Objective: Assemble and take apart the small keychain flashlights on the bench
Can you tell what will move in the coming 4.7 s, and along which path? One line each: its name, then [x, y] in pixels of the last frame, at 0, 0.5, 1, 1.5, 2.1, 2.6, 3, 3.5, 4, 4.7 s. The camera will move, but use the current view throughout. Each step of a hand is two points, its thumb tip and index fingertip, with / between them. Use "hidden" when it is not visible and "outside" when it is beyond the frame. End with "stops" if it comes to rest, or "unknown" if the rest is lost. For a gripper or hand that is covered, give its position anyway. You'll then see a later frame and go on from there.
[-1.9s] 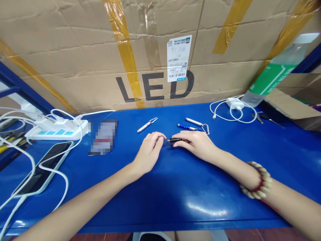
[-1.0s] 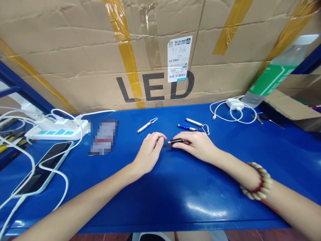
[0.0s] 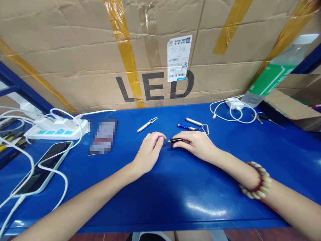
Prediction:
black keychain flashlight: [175, 141] [175, 141] [176, 143] [175, 140] [178, 135] [183, 132] [183, 132] [183, 127] stops
silver keychain flashlight: [144, 127] [144, 127] [144, 127] [144, 127] [144, 127] [146, 128] [150, 129] [160, 136] [167, 143] [173, 146]
silver carabiner clip: [153, 120] [153, 120] [153, 120] [153, 120] [153, 120] [154, 120] [152, 120] [165, 128] hidden hidden
left hand: [163, 137]/[167, 140] [163, 137]/[167, 140] [163, 137]/[167, 140] [163, 137]/[167, 140] [157, 138]/[158, 126] [157, 137]/[155, 128] [158, 137]/[155, 130] [163, 142]/[163, 142] [163, 152]/[167, 152] [166, 146]/[169, 147]
right hand: [173, 144]/[170, 142] [172, 143]/[173, 144] [171, 148]/[173, 146] [173, 142]/[171, 141] [179, 136]/[177, 133] [186, 132]/[179, 130] [186, 133]/[180, 132] [185, 129]/[178, 126] [174, 146]/[167, 137] [172, 148]/[171, 146]

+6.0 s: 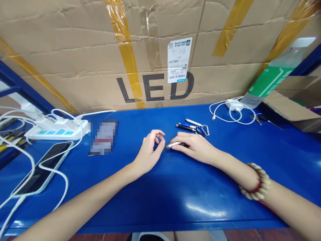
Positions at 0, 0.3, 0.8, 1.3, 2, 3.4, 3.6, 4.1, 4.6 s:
silver keychain flashlight: [174, 145] [175, 145] [175, 143] [175, 143] [176, 142] [176, 138] stops
right hand: [173, 146]/[169, 146] [173, 149]/[170, 147] [173, 147]/[171, 147] [173, 147]/[172, 145] [172, 147]/[171, 145] [175, 141]/[173, 140] [175, 140]/[172, 139] [175, 139]/[174, 140] [174, 140]/[174, 141]

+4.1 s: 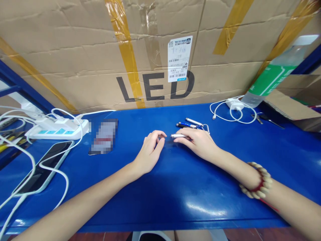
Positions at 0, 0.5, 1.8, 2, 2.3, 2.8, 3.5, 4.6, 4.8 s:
black keychain flashlight: [183, 126] [183, 126] [183, 126] [183, 126] [183, 126] [183, 126] [183, 126] [182, 128] [176, 134]
silver keychain flashlight: [178, 136] [177, 136] [176, 140] [176, 141] [176, 141] [175, 143] [176, 141] [181, 131] [175, 137]
blue keychain flashlight: [186, 125] [186, 125] [186, 125] [186, 125] [186, 125] [186, 125] [186, 125] [183, 125] [177, 131]
silver keychain flashlight: [194, 121] [194, 121] [194, 121] [194, 121] [194, 121] [194, 121] [194, 121] [178, 127] [175, 128]
right hand: [175, 139]/[174, 139] [174, 139]/[174, 140] [173, 144]/[172, 143] [174, 144]/[172, 144] [174, 144]/[172, 144] [173, 147]/[172, 146] [173, 146]/[173, 145] [182, 134]/[181, 122] [177, 138]/[172, 129]

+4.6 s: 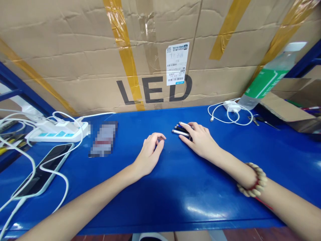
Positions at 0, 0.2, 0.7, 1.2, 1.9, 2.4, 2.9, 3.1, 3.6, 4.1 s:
black keychain flashlight: [181, 130] [175, 136] [172, 143] [168, 137] [157, 137] [148, 131] [145, 134] stops
silver keychain flashlight: [180, 133] [174, 139] [172, 147] [171, 141] [169, 143] [165, 149] [162, 151] [162, 145] [161, 145] [163, 143]
blue keychain flashlight: [182, 127] [175, 133] [166, 142] [163, 136] [155, 134] [147, 129] [144, 131] stops
silver keychain flashlight: [176, 129] [174, 130] [170, 135] [158, 136] [154, 132] [141, 129] stops
silver carabiner clip: hidden hidden hidden [182, 137] [181, 137] [174, 139] [173, 144] [173, 143] [170, 142] [170, 142]
left hand: [163, 140]/[166, 140] [162, 139]/[166, 140] [167, 145]/[173, 138] [160, 143]/[165, 143] [158, 144]/[162, 138] [159, 142]/[155, 129] [167, 149]/[165, 149] [165, 145]/[166, 146] [168, 146]/[164, 148] [165, 144]/[164, 150]
right hand: [180, 136]/[180, 124] [176, 140]/[170, 131] [172, 149]/[171, 143] [176, 140]/[176, 136] [177, 139]/[176, 134] [175, 142]/[173, 139] [175, 147]/[174, 147] [175, 147]/[174, 146] [174, 147]/[169, 144] [172, 147]/[166, 142]

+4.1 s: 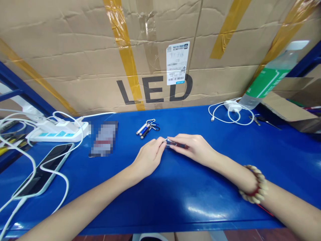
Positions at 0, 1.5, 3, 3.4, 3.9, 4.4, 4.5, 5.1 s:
silver carabiner clip: [170, 142] [170, 149] [172, 139] [174, 135] [174, 136] [189, 125] [190, 127] [193, 128]
left hand: [165, 144]/[165, 150] [166, 146]/[166, 155] [167, 144]/[164, 153] [169, 147]/[165, 156] [167, 147]/[164, 158] [167, 146]/[164, 156] [168, 146]/[165, 154] [167, 148]/[167, 147]
right hand: [173, 147]/[166, 142] [170, 153]/[166, 148] [174, 141]/[172, 141] [176, 139]/[171, 136] [177, 140]/[171, 135] [189, 127]/[190, 132] [192, 128]/[191, 128] [171, 139]/[171, 142]

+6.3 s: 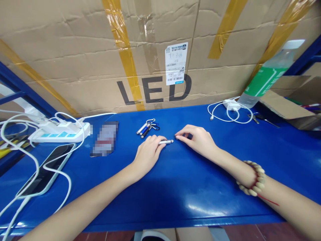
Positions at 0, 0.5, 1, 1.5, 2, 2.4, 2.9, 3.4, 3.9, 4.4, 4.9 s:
black keychain flashlight: [146, 133] [146, 133] [146, 133] [146, 133] [146, 133] [146, 133] [149, 131] [154, 132] [153, 138] [150, 135] [175, 139]
left hand: [165, 143]/[168, 142] [166, 142]/[169, 143] [165, 145]/[168, 142] [165, 144]/[168, 141] [163, 149]/[163, 148] [158, 145]/[164, 142] [154, 137]/[153, 131] [150, 139]/[154, 137] [149, 141]/[152, 141] [150, 135]/[154, 132] [162, 144]/[166, 149]
right hand: [178, 136]/[176, 137] [182, 133]/[177, 134] [176, 137]/[172, 136] [176, 141]/[172, 141] [177, 139]/[174, 137] [179, 137]/[175, 134] [180, 136]/[175, 135] [175, 141]/[169, 139] [174, 146]/[166, 144] [175, 140]/[168, 134] [173, 140]/[166, 134]

